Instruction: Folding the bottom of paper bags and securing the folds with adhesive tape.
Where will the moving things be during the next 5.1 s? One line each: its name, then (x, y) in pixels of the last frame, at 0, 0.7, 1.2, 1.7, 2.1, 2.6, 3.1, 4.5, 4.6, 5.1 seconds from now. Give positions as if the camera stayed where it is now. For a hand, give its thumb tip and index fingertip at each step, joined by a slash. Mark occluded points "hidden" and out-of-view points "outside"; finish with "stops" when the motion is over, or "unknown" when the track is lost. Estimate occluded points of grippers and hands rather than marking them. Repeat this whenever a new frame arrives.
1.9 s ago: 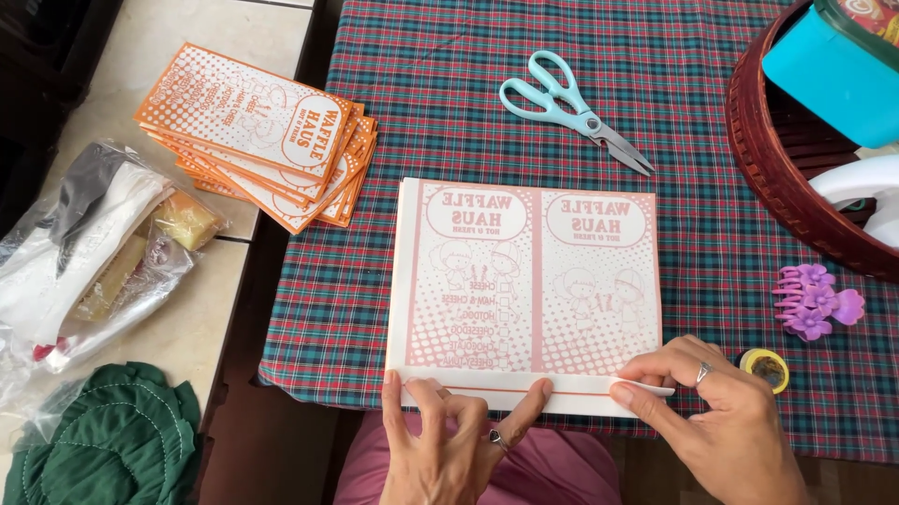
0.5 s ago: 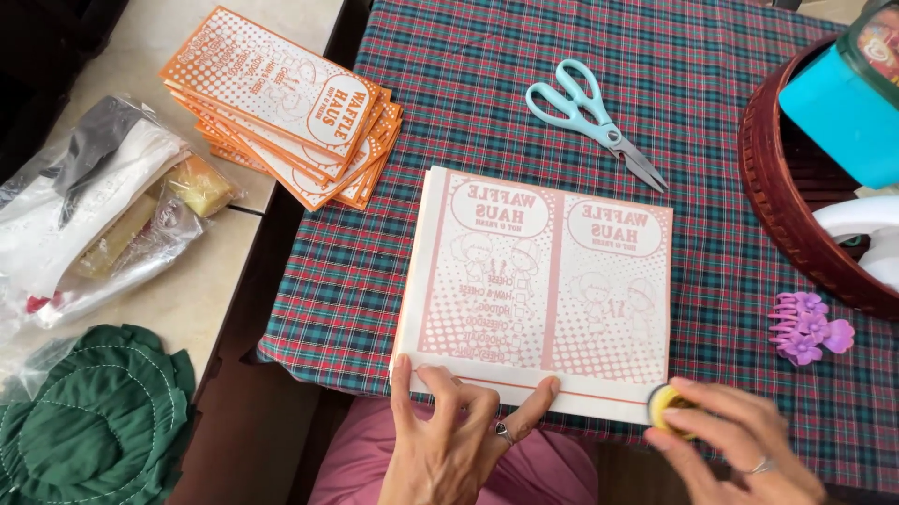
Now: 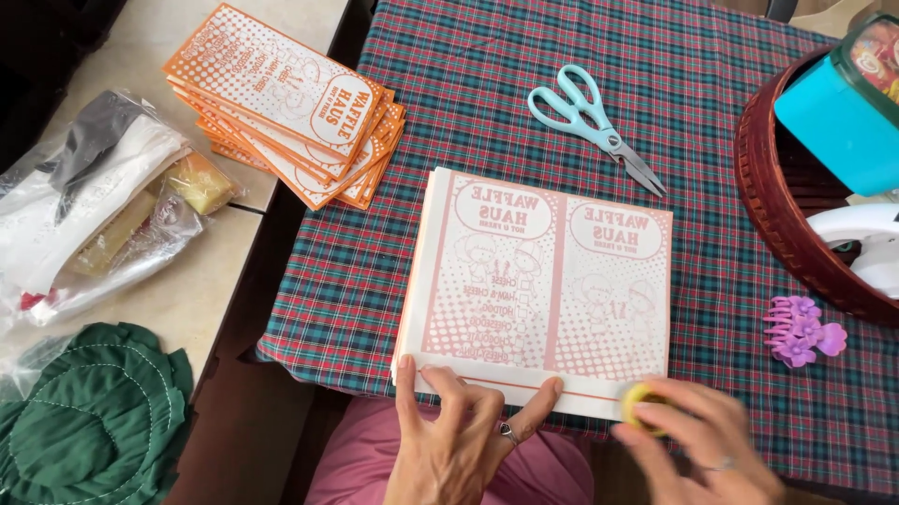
yellow tape roll: (646, 408) (541, 396) (547, 401) (475, 392) (466, 383) (375, 341) (352, 338) (481, 388) (439, 377) (467, 408)
left hand: (483, 407)/(560, 383) (478, 421)/(509, 380) (467, 419)/(489, 376) (495, 421)/(494, 386) (502, 410)/(480, 373) (390, 355)/(384, 341) (369, 341)/(356, 330) (490, 400)/(481, 383) (452, 379)/(442, 372) (485, 420)/(465, 388)
right hand: (614, 416)/(635, 406) (531, 413)/(539, 393) (532, 426)/(548, 391) (476, 390)/(474, 364) (527, 413)/(531, 379) (531, 395)/(537, 382) (522, 405)/(521, 387) (525, 401)/(525, 383) (527, 403)/(524, 385) (512, 426)/(547, 380)

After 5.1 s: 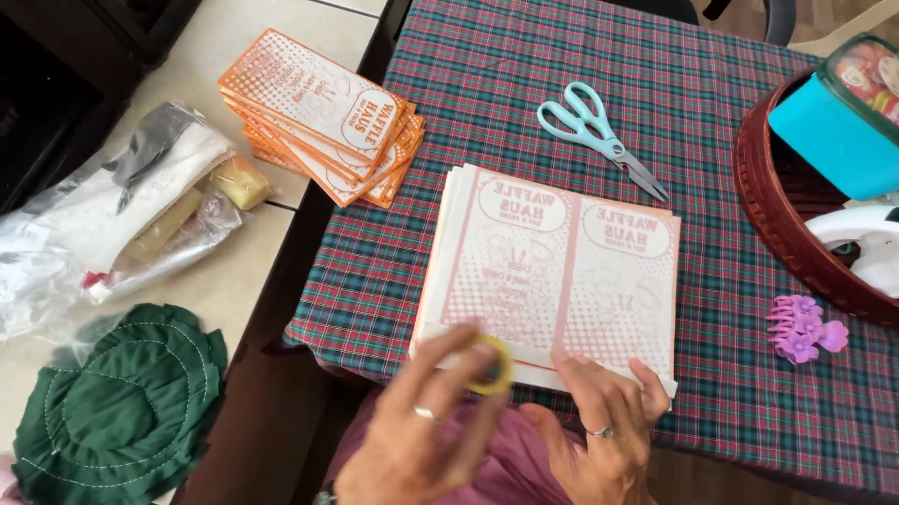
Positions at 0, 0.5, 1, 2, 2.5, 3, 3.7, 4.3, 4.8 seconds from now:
yellow tape roll: (487, 366) (533, 377) (581, 397) (724, 386) stops
printed Waffle Haus paper bag sheet: (562, 281) (567, 280) (564, 283) (565, 293) (553, 305) (529, 295) (550, 263) stops
left hand: (502, 387)/(485, 351) (501, 388)/(498, 355) (506, 378)/(497, 362) (518, 387)/(496, 404) (456, 378)/(468, 367) (497, 406)/(519, 375) (549, 372)/(556, 346) stops
right hand: (525, 404)/(558, 361) (506, 391)/(531, 369) (557, 405)/(571, 384) (567, 391)/(575, 367) (611, 381)/(603, 370) (627, 347)/(615, 340) (633, 385)/(625, 367) (631, 389)/(624, 369) (625, 389)/(624, 372)

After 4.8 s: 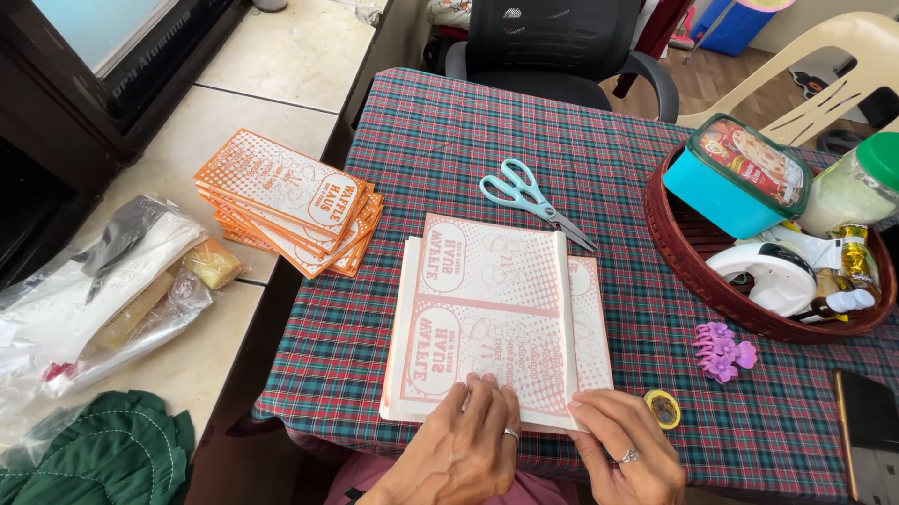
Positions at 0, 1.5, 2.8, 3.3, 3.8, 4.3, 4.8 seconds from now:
left hand: (507, 418)/(508, 391) (508, 416)/(513, 399) (507, 416)/(517, 400) (514, 420)/(520, 407) (525, 413)/(521, 412) (523, 415)/(528, 417) (545, 417)/(523, 417)
right hand: (571, 421)/(569, 405) (712, 391)/(726, 348) (573, 428)/(572, 417) (574, 427)/(574, 418) (573, 421)/(570, 415) stops

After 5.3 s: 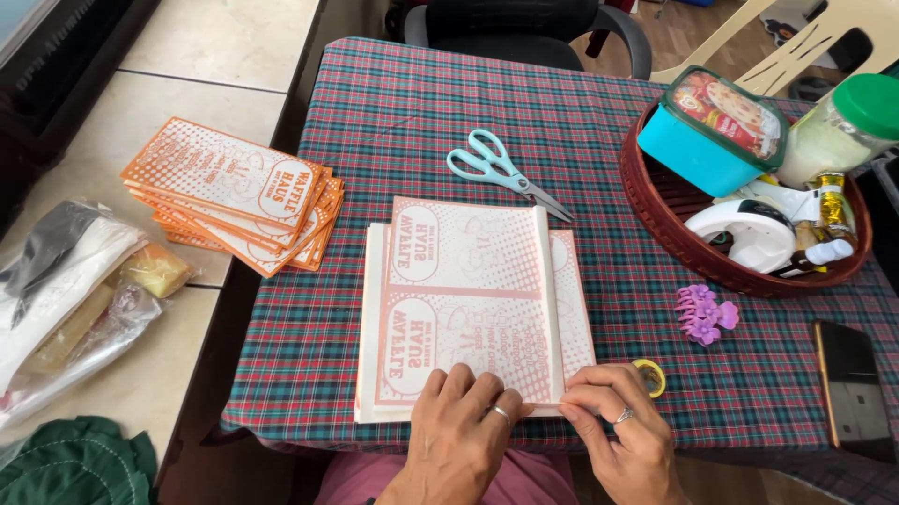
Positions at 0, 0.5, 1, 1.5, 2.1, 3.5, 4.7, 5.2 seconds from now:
left hand: (533, 396)/(506, 407) (528, 390)/(506, 398) (526, 387)/(507, 394) (527, 390)/(505, 396) (527, 386)/(505, 397) (527, 391)/(499, 393) (487, 395)/(456, 401) (440, 395)/(411, 401)
right hand: (569, 402)/(565, 398) (568, 398)/(570, 401) (574, 395)/(574, 397) (568, 396)/(574, 398) (567, 395)/(575, 397) (556, 434)/(552, 425) (525, 433)/(518, 410) (534, 432)/(511, 414)

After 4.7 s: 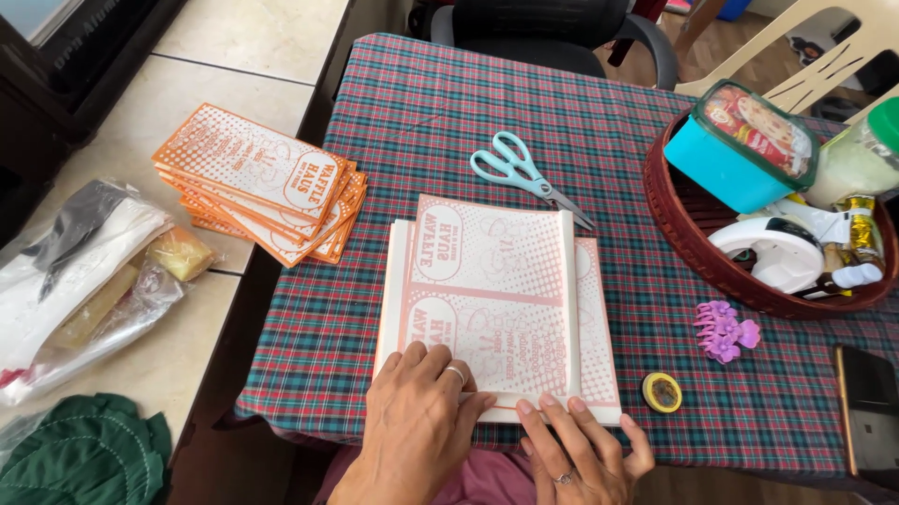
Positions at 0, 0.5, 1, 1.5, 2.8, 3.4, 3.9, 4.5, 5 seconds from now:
yellow tape roll: (662, 391) (662, 391) (662, 391) (662, 391) (662, 391) (662, 391) (662, 391) (662, 391) (646, 407)
printed Waffle Haus paper bag sheet: (492, 297) (493, 299) (495, 297) (494, 299) (494, 306) (490, 311) (485, 315) (481, 310) (497, 294)
left hand: (494, 392)/(462, 396) (448, 389)/(419, 393) (426, 388)/(402, 405) (422, 390)/(395, 397) (467, 403)/(436, 409) (384, 401)/(381, 400) (486, 463)/(495, 436) (588, 454)/(606, 415) (603, 417)/(583, 412)
right hand: (531, 432)/(524, 408) (540, 432)/(517, 412) (529, 429)/(519, 411) (527, 426)/(521, 411) (528, 428)/(521, 427) (534, 436)/(524, 435) (528, 443)/(520, 435) (535, 436)/(509, 432) (662, 487)/(658, 424)

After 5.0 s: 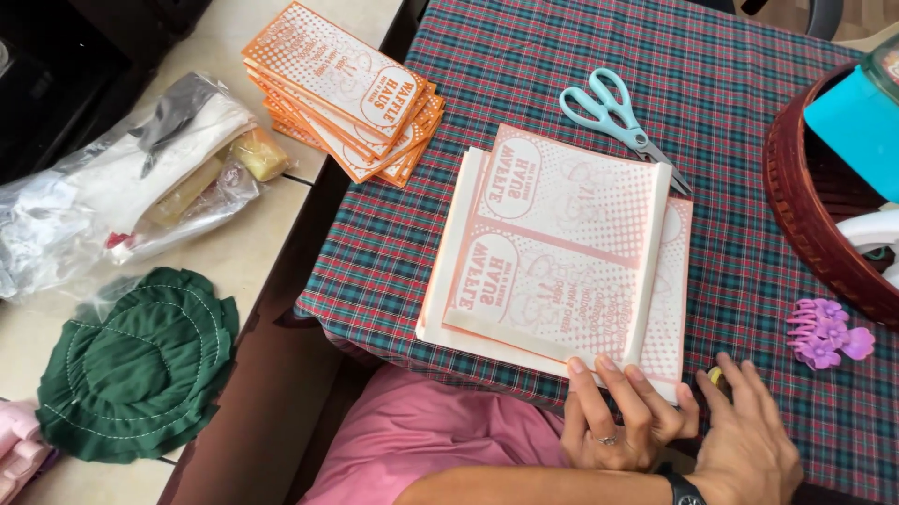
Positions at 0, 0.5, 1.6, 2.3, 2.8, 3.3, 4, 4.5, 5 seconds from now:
yellow tape roll: (721, 380) hidden hidden hidden hidden (589, 371) (692, 385) (727, 388) (630, 344)
printed Waffle Haus paper bag sheet: (562, 244) (561, 242) (567, 247) (572, 261) (575, 258) (570, 255) (573, 250) (546, 253) (529, 257)
left hand: (665, 380)/(645, 371) (634, 381)/(577, 326) (418, 315)/(410, 273) (401, 314)/(389, 285) (428, 345)/(446, 314) (593, 415)/(590, 369) (530, 385)/(557, 356) (541, 375)/(520, 356) (573, 405)/(588, 387)
right hand: (704, 472)/(715, 409) (493, 330)/(479, 311) (592, 377)/(605, 390) (623, 400)/(646, 398) (625, 398)/(642, 392) (606, 426)/(602, 383) (674, 387)/(697, 386) (703, 381)/(733, 369) (613, 351)/(624, 325)

